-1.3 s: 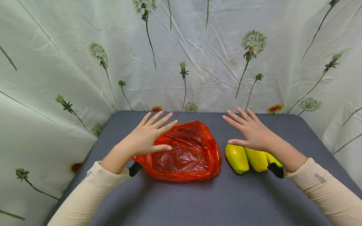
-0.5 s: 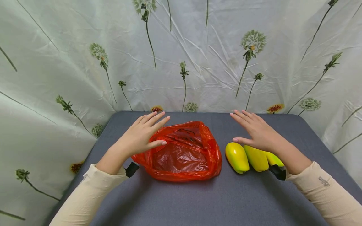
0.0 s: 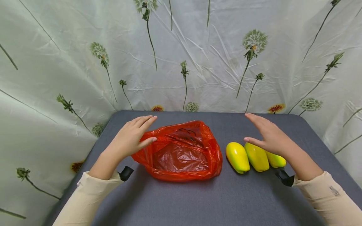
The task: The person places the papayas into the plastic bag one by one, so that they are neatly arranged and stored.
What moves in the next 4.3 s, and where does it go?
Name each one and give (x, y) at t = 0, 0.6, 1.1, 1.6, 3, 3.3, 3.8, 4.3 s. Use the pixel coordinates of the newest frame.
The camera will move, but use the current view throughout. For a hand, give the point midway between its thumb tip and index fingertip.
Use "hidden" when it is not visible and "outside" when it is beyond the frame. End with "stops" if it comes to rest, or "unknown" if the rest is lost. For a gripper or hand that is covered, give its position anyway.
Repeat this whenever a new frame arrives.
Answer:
yellow papaya: (275, 158) (275, 158) (275, 158) (272, 152) (266, 140) (255, 135) (235, 130) (208, 132)
left hand: (154, 129) (139, 134) (138, 140) (138, 140) (137, 140) stops
right hand: (244, 128) (264, 133) (276, 141) (277, 148) (272, 138) (261, 134) (240, 131) (213, 133)

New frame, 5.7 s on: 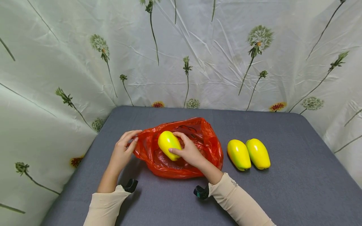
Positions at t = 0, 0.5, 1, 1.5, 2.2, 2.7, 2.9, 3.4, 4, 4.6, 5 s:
yellow papaya: (170, 146) (165, 148) (166, 150) (163, 153) stops
yellow papaya: (258, 154) (258, 154) (258, 154) (258, 154) (258, 154) (258, 154) (258, 154) (258, 154) (258, 154) (265, 153) (266, 153)
right hand: (169, 141) (164, 144) (165, 145) (167, 140) (174, 135) (195, 131) (207, 130) (229, 135) (249, 137) (265, 143) (267, 145)

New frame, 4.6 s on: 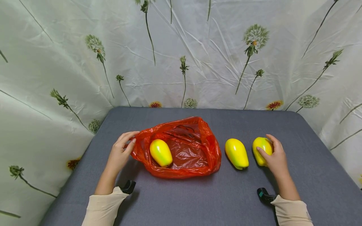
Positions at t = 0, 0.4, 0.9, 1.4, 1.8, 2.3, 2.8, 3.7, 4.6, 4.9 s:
yellow papaya: (262, 151) (263, 152) (263, 149) (261, 144) (254, 137) (236, 131) (213, 133) (180, 140) (176, 147) (176, 149)
right hand: (262, 141) (265, 143) (266, 142) (263, 137) (256, 131) (237, 125) (213, 127) (175, 135) (171, 140) (171, 142)

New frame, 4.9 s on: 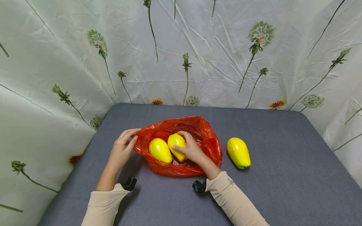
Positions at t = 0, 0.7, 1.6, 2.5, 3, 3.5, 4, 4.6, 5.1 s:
yellow papaya: (239, 153) (239, 153) (239, 153) (239, 153) (239, 153) (238, 154) (240, 150) (237, 144) (222, 142)
right hand: (173, 140) (174, 136) (193, 130) (232, 131) (239, 137) (237, 141) (240, 138) (240, 132) (223, 131)

